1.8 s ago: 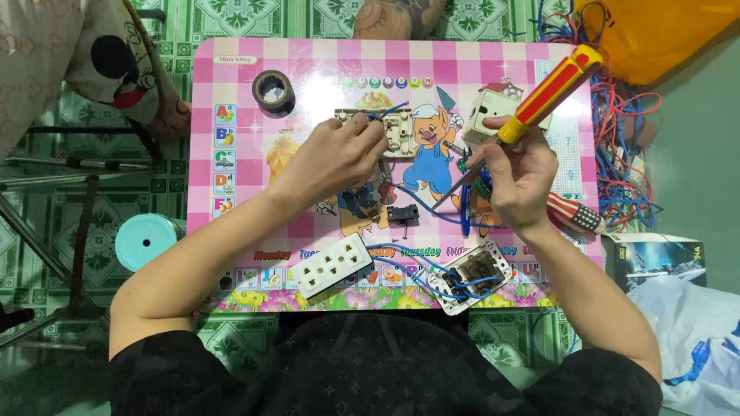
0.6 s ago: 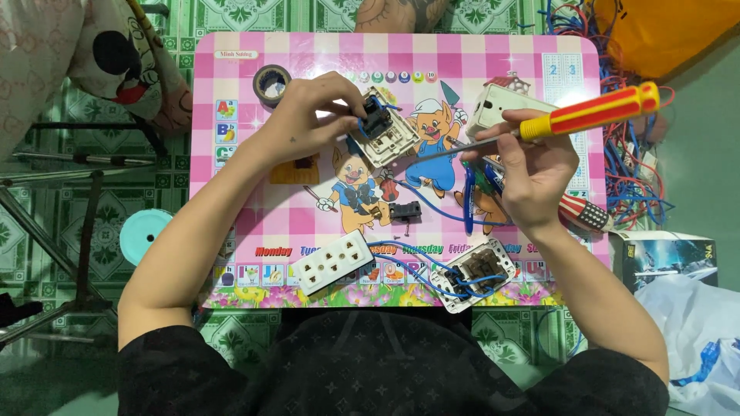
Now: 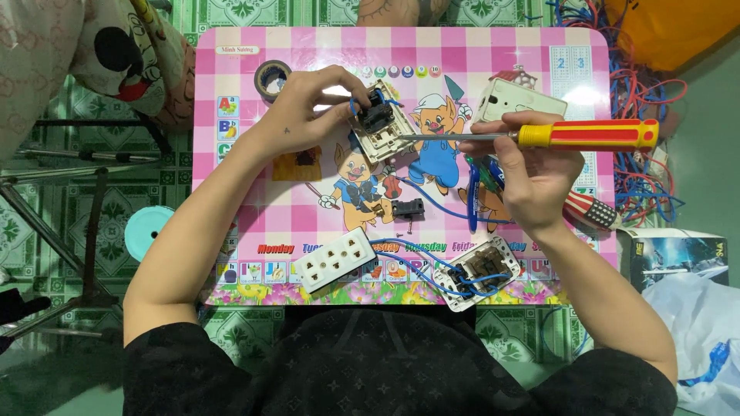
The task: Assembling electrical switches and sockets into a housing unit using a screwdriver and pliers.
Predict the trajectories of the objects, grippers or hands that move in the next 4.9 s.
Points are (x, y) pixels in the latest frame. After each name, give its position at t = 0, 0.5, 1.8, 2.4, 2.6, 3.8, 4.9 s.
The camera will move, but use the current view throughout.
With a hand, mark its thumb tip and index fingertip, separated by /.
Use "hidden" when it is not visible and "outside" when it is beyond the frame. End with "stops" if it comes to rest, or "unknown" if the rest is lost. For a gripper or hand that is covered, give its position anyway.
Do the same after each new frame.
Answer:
red and yellow screwdriver: (543, 136) (539, 142) (539, 135) (542, 125) (540, 126) (453, 151) (454, 145)
left hand: (353, 111)/(361, 100) (354, 93)/(358, 88) (362, 113)/(367, 113) (363, 116)/(369, 113) (366, 112)/(367, 112) (379, 127)/(383, 68) (374, 129)/(383, 92)
right hand: (497, 139)/(510, 115) (494, 142)/(512, 121) (497, 132)/(498, 117) (502, 132)/(502, 112) (502, 132)/(501, 114) (453, 170)/(448, 136) (453, 161)/(451, 130)

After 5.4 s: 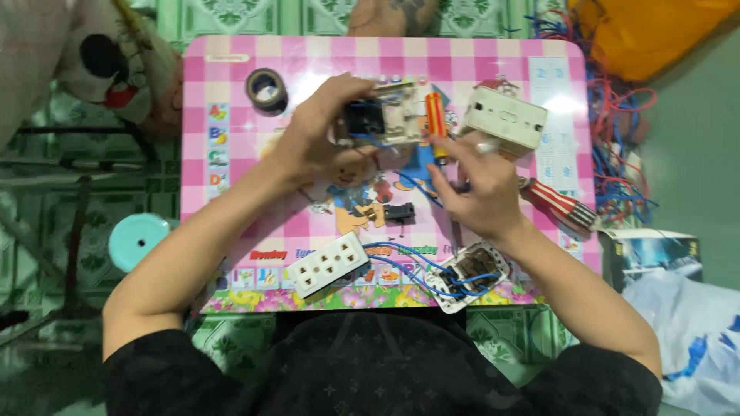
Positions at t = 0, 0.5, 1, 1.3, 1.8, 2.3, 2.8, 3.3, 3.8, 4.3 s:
cream switch plate with black modules and blue wires: (382, 114) (427, 165) (435, 161) (438, 161) (436, 153) (433, 152) (425, 152) (432, 151) (431, 156) (427, 167)
left hand: (370, 151)/(372, 85) (415, 194)/(422, 157) (418, 188)/(414, 185) (412, 186)/(415, 190) (406, 172)/(406, 170) (407, 168)/(402, 166) (404, 177)/(412, 169) (407, 163)/(411, 165) (402, 161)/(405, 167) (411, 180)/(424, 162)
right hand: (435, 167)/(433, 136) (427, 186)/(431, 135) (430, 180)/(440, 140) (429, 180)/(440, 141) (428, 172)/(442, 135) (421, 170)/(439, 134) (437, 163)/(440, 145) (444, 162)/(448, 145) (442, 163)/(443, 149) (451, 155)/(434, 135)

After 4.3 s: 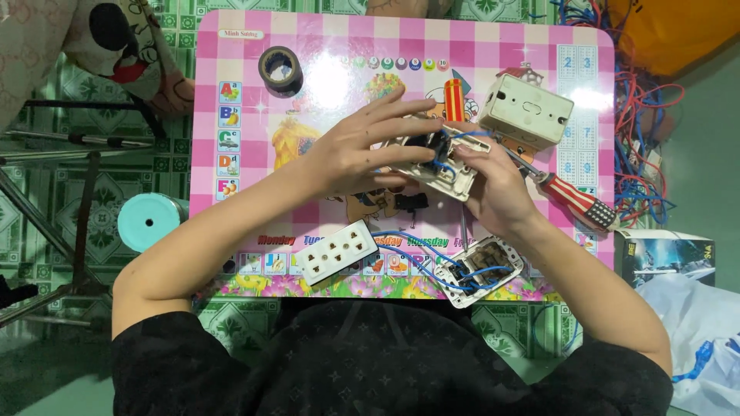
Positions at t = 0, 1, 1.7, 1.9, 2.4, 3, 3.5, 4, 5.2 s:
cream switch plate with black modules and blue wires: (439, 157) (319, 24) (343, 49) (339, 46) (345, 51) (352, 57) (352, 61) (361, 65) (372, 82)
small black switch module: (410, 202) (410, 202) (410, 202) (410, 202) (432, 175) (396, 168) stops
small metal screw: (413, 220) (413, 220) (413, 220) (413, 220) (413, 220) (400, 229) hidden hidden hidden
left hand: (423, 170)/(437, 153) (337, 40)/(301, 7) (354, 67)/(327, 32) (357, 69)/(320, 24) (362, 74)/(328, 29) (367, 80)/(338, 38) (365, 82)/(341, 45) (371, 88)/(350, 47) (384, 106)/(355, 59)
right hand: (465, 144)/(447, 122) (465, 149)/(461, 137) (508, 134)/(503, 130) (482, 143)/(473, 138) (415, 186)/(415, 179) (406, 230)/(400, 219) (378, 260)/(378, 251) (384, 259)/(379, 249) (411, 200)/(405, 194)

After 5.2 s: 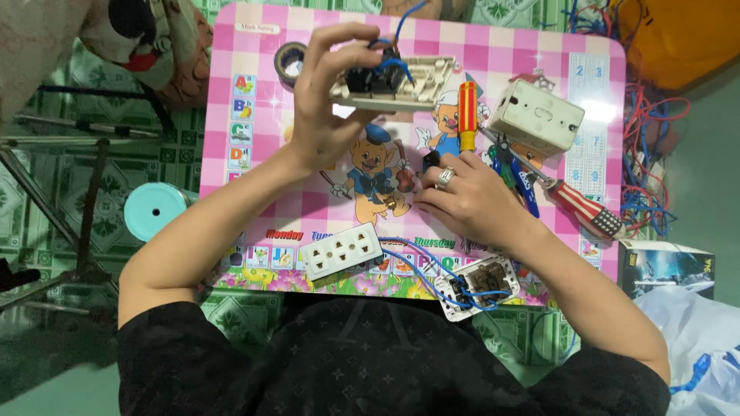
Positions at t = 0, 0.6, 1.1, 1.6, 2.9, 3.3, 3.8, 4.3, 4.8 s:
cream switch plate with black modules and blue wires: (393, 82) (389, 75) (391, 79) (393, 89) (418, 118) (381, 74) (367, 67) stops
white three-outlet socket: (341, 251) (338, 240) (289, 210) stops
white perforated switch frame with blue wires: (476, 287) (451, 280) (420, 232) (424, 225) stops
small metal screw: hidden hidden hidden hidden (476, 142) (400, 89) hidden hidden hidden
left hand: (402, 106)/(379, 58) (398, 98)/(376, 52) (399, 100)/(377, 54) (401, 110)/(387, 69) (419, 133)/(422, 115) (390, 99)/(388, 83) (384, 89)/(377, 69) (380, 81)/(375, 65) (383, 89)/(372, 73)
right hand: (421, 201)/(416, 195) (457, 286)/(433, 266) (427, 201)/(417, 192) (395, 195)/(394, 186) (482, 154)/(484, 153) (413, 84)/(403, 79) (387, 75)/(385, 50) (394, 76)/(390, 61) (389, 89)/(382, 79)

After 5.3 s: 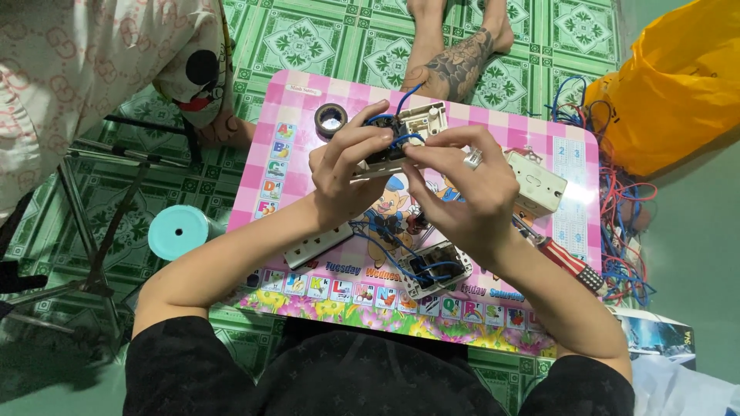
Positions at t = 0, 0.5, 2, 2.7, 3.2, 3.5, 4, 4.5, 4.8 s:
cream switch plate with black modules and blue wires: (399, 139) (401, 144) (424, 171) (423, 165) (425, 174) (428, 172) (427, 175) stops
left hand: (405, 149)/(394, 133) (403, 156)/(393, 147) (418, 173)/(425, 176) (415, 182)/(426, 148) (411, 184)/(430, 151) (415, 187)/(427, 149) (415, 188)/(430, 154) (413, 190)/(423, 155) (411, 188)/(430, 152)
right hand: (411, 153)/(405, 151) (422, 160)/(416, 163) (439, 210)/(447, 183) (425, 195)/(445, 150) (422, 204)/(446, 162) (427, 196)/(440, 174) (423, 196)/(439, 170) (422, 200)/(441, 174) (422, 199)/(437, 176)

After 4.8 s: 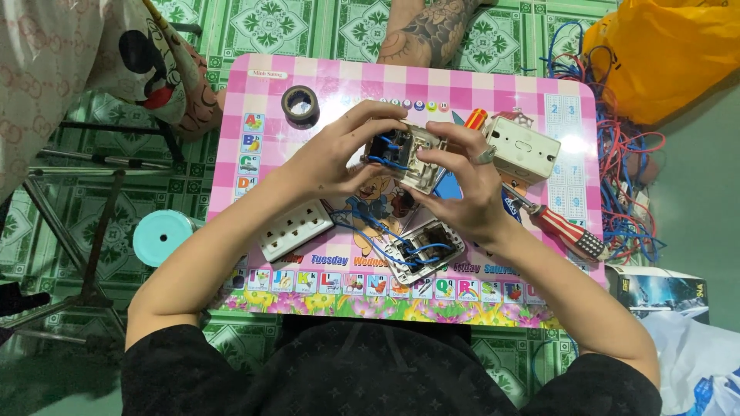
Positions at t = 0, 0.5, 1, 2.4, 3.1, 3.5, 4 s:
cream switch plate with black modules and blue wires: (405, 154) (410, 148) (412, 156) (407, 165) (409, 167) (408, 159) (400, 138)
blue-handled cutting pliers: (509, 203) (509, 203) (509, 203) (509, 203) hidden hidden (486, 203)
left hand: (390, 165)/(404, 125) (389, 149)/(403, 137) (386, 144)/(408, 130) (388, 167)/(408, 135) (389, 165)/(409, 138) (388, 156)/(409, 114) (382, 149)/(395, 113)
right hand: (403, 176)/(415, 151) (408, 171)/(408, 151) (404, 178)/(412, 123) (397, 187)/(402, 178) (404, 192)/(405, 175) (412, 192)/(423, 162) (469, 219)/(515, 198)

